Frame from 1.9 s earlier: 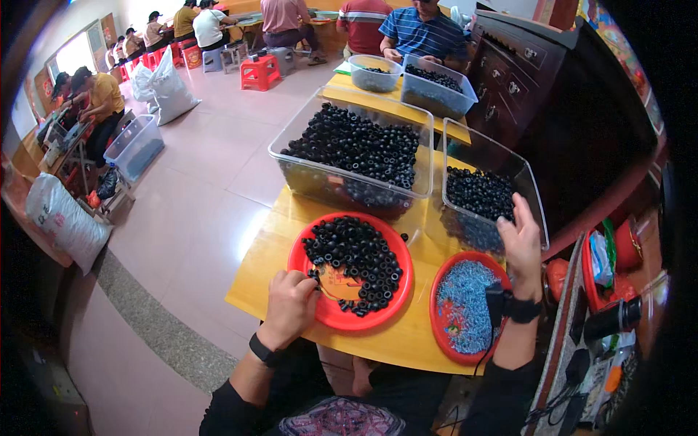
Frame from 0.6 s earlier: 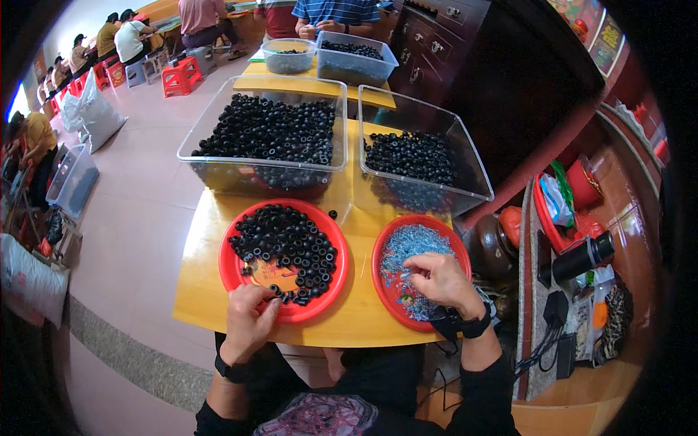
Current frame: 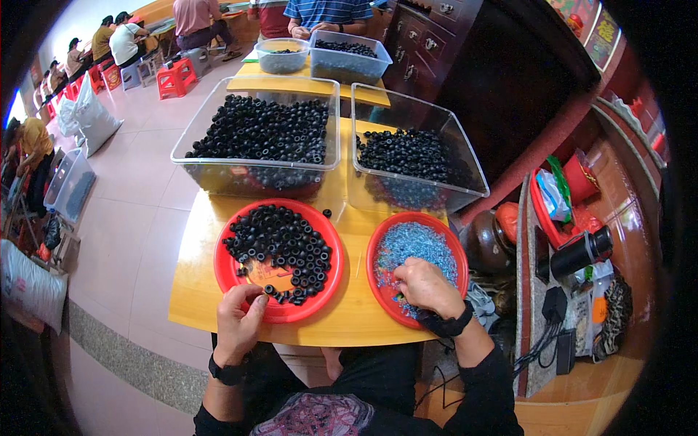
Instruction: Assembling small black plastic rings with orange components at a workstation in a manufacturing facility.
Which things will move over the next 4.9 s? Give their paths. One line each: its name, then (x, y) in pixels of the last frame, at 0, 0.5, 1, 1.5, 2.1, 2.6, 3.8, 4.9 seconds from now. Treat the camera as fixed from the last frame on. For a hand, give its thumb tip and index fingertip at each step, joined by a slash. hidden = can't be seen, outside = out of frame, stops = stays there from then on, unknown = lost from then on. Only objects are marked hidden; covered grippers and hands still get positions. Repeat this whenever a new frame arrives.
small black plastic ring: (269, 290) (257, 297) (256, 290) (260, 286) (270, 294) (275, 295) (260, 277) (273, 273)
tiny bluish metal pin: hidden hidden (290, 282) (272, 291) hidden hidden hidden (282, 270)
left hand: (260, 299)/(259, 293) (248, 294)/(253, 287) (248, 295)/(253, 279) (254, 289)/(257, 276) (265, 298)/(268, 286) (270, 298)/(273, 286) (251, 279)/(256, 266) (267, 279)/(269, 264)
right hand: (404, 285)/(403, 282) (404, 276)/(405, 272) (302, 279)/(297, 277) (277, 291)/(274, 287) (279, 296)/(281, 291) (279, 293)/(284, 290) (281, 280)/(285, 276) (287, 271)/(282, 267)

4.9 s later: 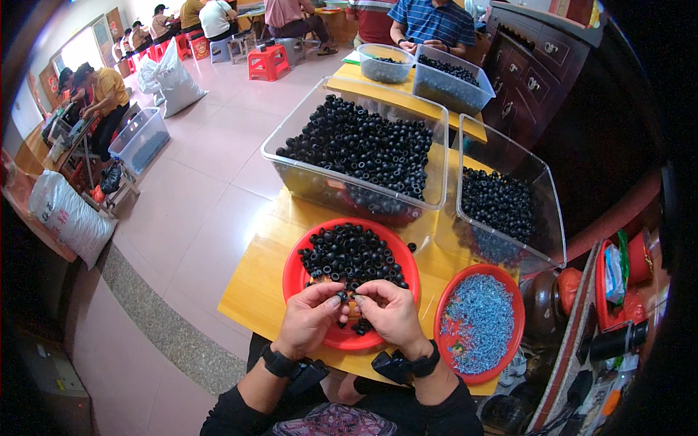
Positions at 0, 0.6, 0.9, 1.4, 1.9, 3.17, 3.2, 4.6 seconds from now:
small black plastic ring: (342, 295) (347, 299) (349, 307) (347, 315) (348, 321) (359, 318) (359, 318) hidden
left hand: (335, 301)/(341, 285) (343, 306)/(346, 291) (347, 314)/(349, 299) (344, 322)/(347, 309) (341, 326)/(347, 315) (341, 321)/(344, 305) (337, 320)/(339, 303) (324, 313)/(325, 306)
right hand: (358, 298)/(354, 293) (361, 302)/(361, 297) (358, 308)/(359, 307) (353, 314)/(354, 314) (354, 321)/(347, 313) (360, 327)/(347, 323) (365, 324)/(353, 319) (451, 330)/(450, 322)

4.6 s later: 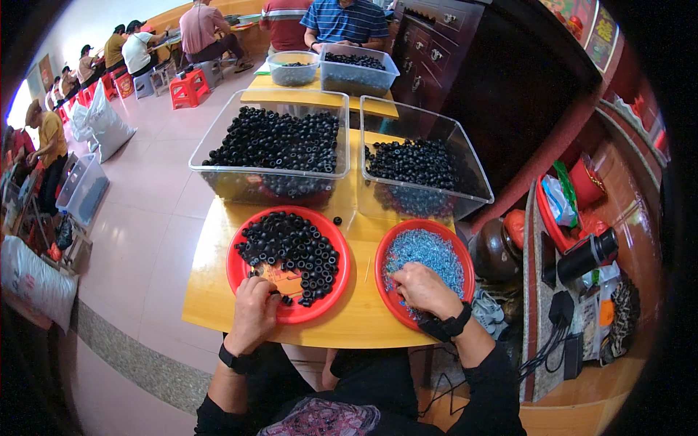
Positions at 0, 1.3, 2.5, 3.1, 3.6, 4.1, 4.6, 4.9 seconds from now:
small black plastic ring: hidden (281, 293) (274, 291) (260, 289) (272, 277) (285, 276) (288, 276) (290, 278)
left hand: (275, 298)/(273, 291) (274, 293)/(277, 285) (264, 290)/(270, 282) (250, 287)/(256, 280) (261, 276)/(268, 267) (277, 277)/(282, 267) (280, 281)/(284, 268) (283, 282)/(286, 270)
right hand: (402, 289)/(398, 282) (289, 305)/(293, 298) (288, 298)/(300, 284) (294, 305)/(292, 301) (298, 267)/(287, 264) (301, 271)/(294, 267) (300, 275)/(295, 271) (300, 278)/(297, 274)

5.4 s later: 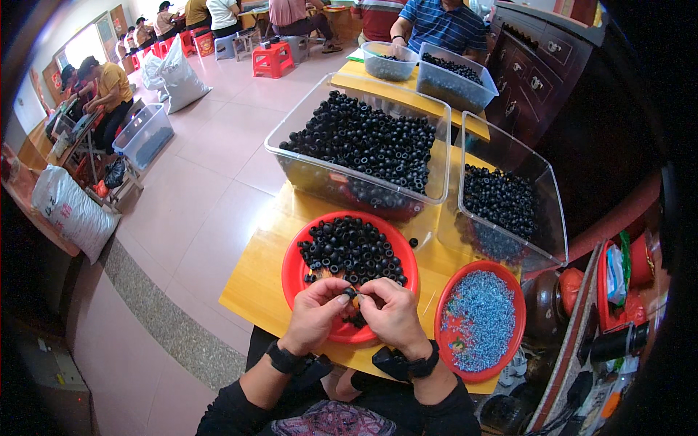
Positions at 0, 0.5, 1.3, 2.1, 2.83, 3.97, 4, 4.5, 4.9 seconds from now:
small black plastic ring: (350, 293) (350, 303) (345, 307) (347, 315) hidden hidden hidden hidden hidden
left hand: (345, 297)/(348, 284) (347, 308)/(349, 294) (341, 314)/(342, 303) (343, 320)/(347, 311) (355, 312)/(359, 296) (305, 285)/(308, 272) (305, 285)/(308, 271) (340, 323)/(360, 306) (340, 320)/(348, 316)
right hand: (364, 296)/(364, 290) (360, 303)/(360, 302) (354, 306)/(354, 303) (357, 314)/(347, 307) (344, 318)/(331, 319) (518, 248)/(533, 220) (509, 258)/(521, 229) (470, 329)/(477, 309) (457, 334)/(456, 327)

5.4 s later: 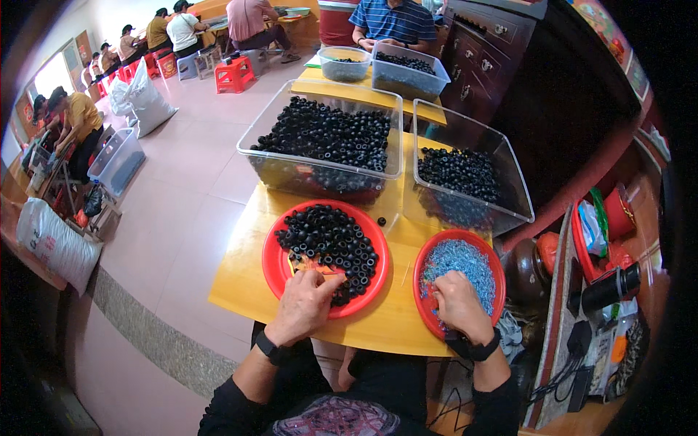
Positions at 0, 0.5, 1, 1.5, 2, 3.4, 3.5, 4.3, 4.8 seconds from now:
small black plastic ring: hidden (326, 290) (317, 289) (310, 281) (316, 284) (317, 278) stops
tiny bluish metal pin: hidden (340, 260) (327, 266) (322, 273) hidden (327, 267) (328, 265) (330, 268) (332, 272)
left hand: (328, 295)/(338, 281) (324, 298)/(322, 282) (320, 294)/(319, 281) (313, 287)/(309, 274) (318, 291)/(314, 278) (311, 285)/(311, 270) (312, 284)/(312, 269) (314, 281)/(312, 267) (318, 283)/(316, 267)
right hand: (438, 295)/(438, 291) (346, 261)/(342, 257) (331, 267)/(328, 265) (326, 271)/(321, 270) (323, 285)/(319, 279) (327, 265)/(319, 261) (332, 264)/(322, 260) (334, 267)/(328, 262) (334, 273)/(333, 268)

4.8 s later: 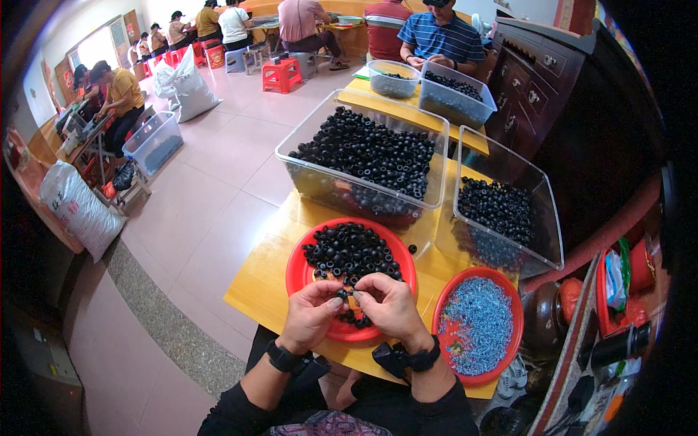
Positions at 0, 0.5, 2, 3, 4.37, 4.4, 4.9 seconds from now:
small black plastic ring: (342, 294) (345, 298) (341, 309) hidden (346, 333) (346, 333) (351, 338)
left hand: (338, 301)/(339, 285) (343, 304)/(344, 288) (337, 312)/(343, 304) (353, 316)/(357, 299) (346, 340)/(351, 322) (345, 339)/(350, 322) (348, 346)/(356, 330)
right hand: (356, 294)/(355, 289) (361, 296)/(358, 294) (346, 305)/(345, 305) (339, 321)/(329, 323) (358, 335)/(345, 315) (358, 336)/(344, 316) (357, 340)/(339, 325)

